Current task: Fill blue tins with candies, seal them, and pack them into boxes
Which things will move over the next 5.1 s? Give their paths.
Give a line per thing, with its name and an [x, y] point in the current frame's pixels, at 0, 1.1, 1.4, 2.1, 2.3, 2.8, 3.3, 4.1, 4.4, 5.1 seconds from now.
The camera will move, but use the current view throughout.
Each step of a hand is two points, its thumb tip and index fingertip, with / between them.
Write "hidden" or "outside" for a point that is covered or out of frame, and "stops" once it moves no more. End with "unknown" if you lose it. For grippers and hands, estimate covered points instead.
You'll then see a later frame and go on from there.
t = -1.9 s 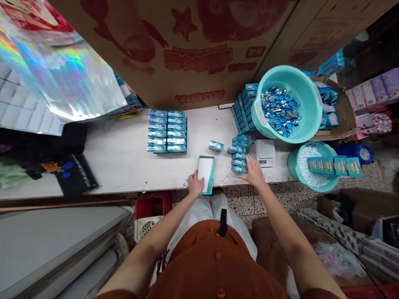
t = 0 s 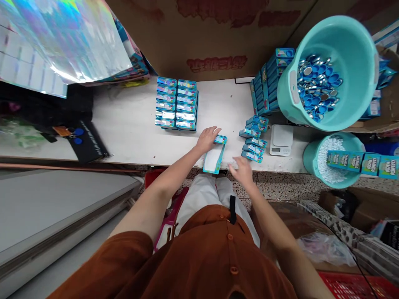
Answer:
blue cardboard display tray: [214, 156] [218, 154] [217, 153] [221, 154] stops
bunch of four blue candy boxes: [254, 149] [254, 149] [254, 149] [251, 148] [251, 146] [247, 157] [221, 151] stops
left hand: [215, 143]/[220, 130] [213, 163]/[213, 158] [211, 161]/[211, 157] [215, 158]/[212, 153] [217, 162]/[211, 156] [215, 164]/[210, 157] [212, 165]/[212, 159] [211, 165]/[211, 157] [211, 165]/[211, 158] [218, 168]/[209, 159]
right hand: [231, 164]/[234, 156] [227, 159]/[228, 156] [224, 162]/[229, 157] [248, 160]/[258, 139] [251, 157]/[259, 138] [249, 166]/[253, 146] [224, 162]/[223, 139] [220, 159]/[217, 140] [220, 159]/[217, 142] [249, 146]/[251, 135]

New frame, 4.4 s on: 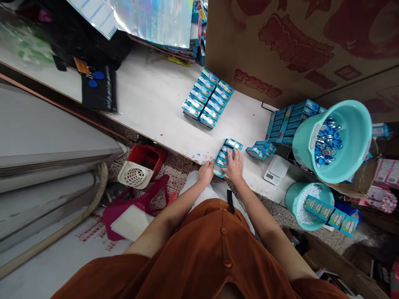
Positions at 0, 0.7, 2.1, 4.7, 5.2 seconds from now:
small blue candy box: [254, 153] [254, 153] [221, 169] hidden hidden
holographic sticker sheet: hidden hidden hidden [171, 139] [177, 153]
left hand: [212, 167]/[214, 160] [218, 172]/[213, 160] [211, 172]/[211, 165] [186, 141]/[184, 137] [178, 146]/[177, 145]
right hand: [223, 165]/[228, 149] [252, 164]/[258, 156] [226, 176]/[224, 168] unknown

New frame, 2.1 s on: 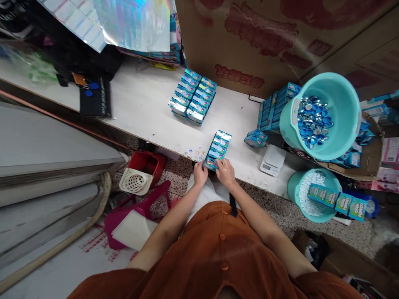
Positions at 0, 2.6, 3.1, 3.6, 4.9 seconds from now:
small blue candy box: [223, 136] hidden hidden [215, 138] hidden
bunch of four blue candy boxes: [218, 149] hidden hidden [210, 150] hidden
small blue candy box: [213, 162] hidden hidden [200, 166] hidden
holographic sticker sheet: hidden [171, 145] [175, 155] [92, 189] [200, 183]
left hand: [204, 167]/[204, 160] [184, 145]/[183, 141] [175, 149]/[174, 148] [84, 204]/[98, 199] [104, 124]/[69, 61]

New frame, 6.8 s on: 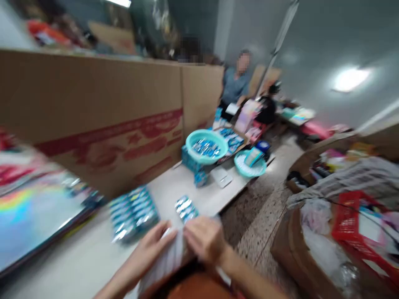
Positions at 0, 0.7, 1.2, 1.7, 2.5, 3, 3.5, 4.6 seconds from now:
holographic sticker sheet: [168, 259] [176, 238] [140, 233] [133, 213] [130, 213] stops
narrow holographic sticker: hidden hidden [199, 212] [206, 213] [207, 177] [200, 175] stops
left hand: [181, 226]/[172, 235] [178, 220]/[168, 228] [115, 220]/[111, 222] [137, 197]/[127, 187] [204, 175]/[203, 178] [198, 174]/[196, 174] [197, 174]/[196, 175] [198, 176]/[195, 178]
right hand: [189, 232]/[183, 226] [192, 222]/[184, 220] [209, 211]/[208, 211] [215, 209]/[215, 211] [211, 174]/[211, 176] [205, 173]/[204, 175] [204, 173]/[204, 174] [203, 175]/[208, 172]

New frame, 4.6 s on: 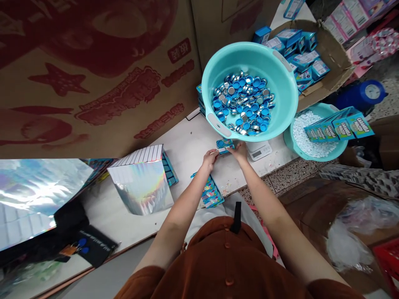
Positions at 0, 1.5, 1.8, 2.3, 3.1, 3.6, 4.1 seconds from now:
holographic sticker sheet: [142, 180] [139, 188] [141, 245] [128, 283] [119, 285] [144, 227] [124, 204]
narrow holographic sticker: hidden hidden hidden hidden hidden [121, 288] [191, 228]
left hand: [219, 150]/[216, 151] [109, 191]/[116, 188] [113, 296]/[125, 277] outside outside [77, 259]/[98, 237] [136, 204]/[140, 193]
right hand: [228, 149]/[236, 145] [217, 210]/[217, 203] [136, 289]/[125, 274] outside outside [133, 288]/[136, 285] [194, 230]/[196, 231]

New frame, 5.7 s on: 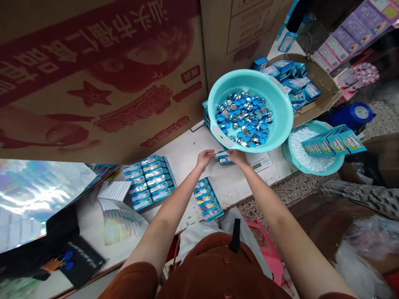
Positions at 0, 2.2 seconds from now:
holographic sticker sheet: [120, 213] [110, 227]
left hand: [217, 154]/[214, 152] [120, 236]/[116, 223]

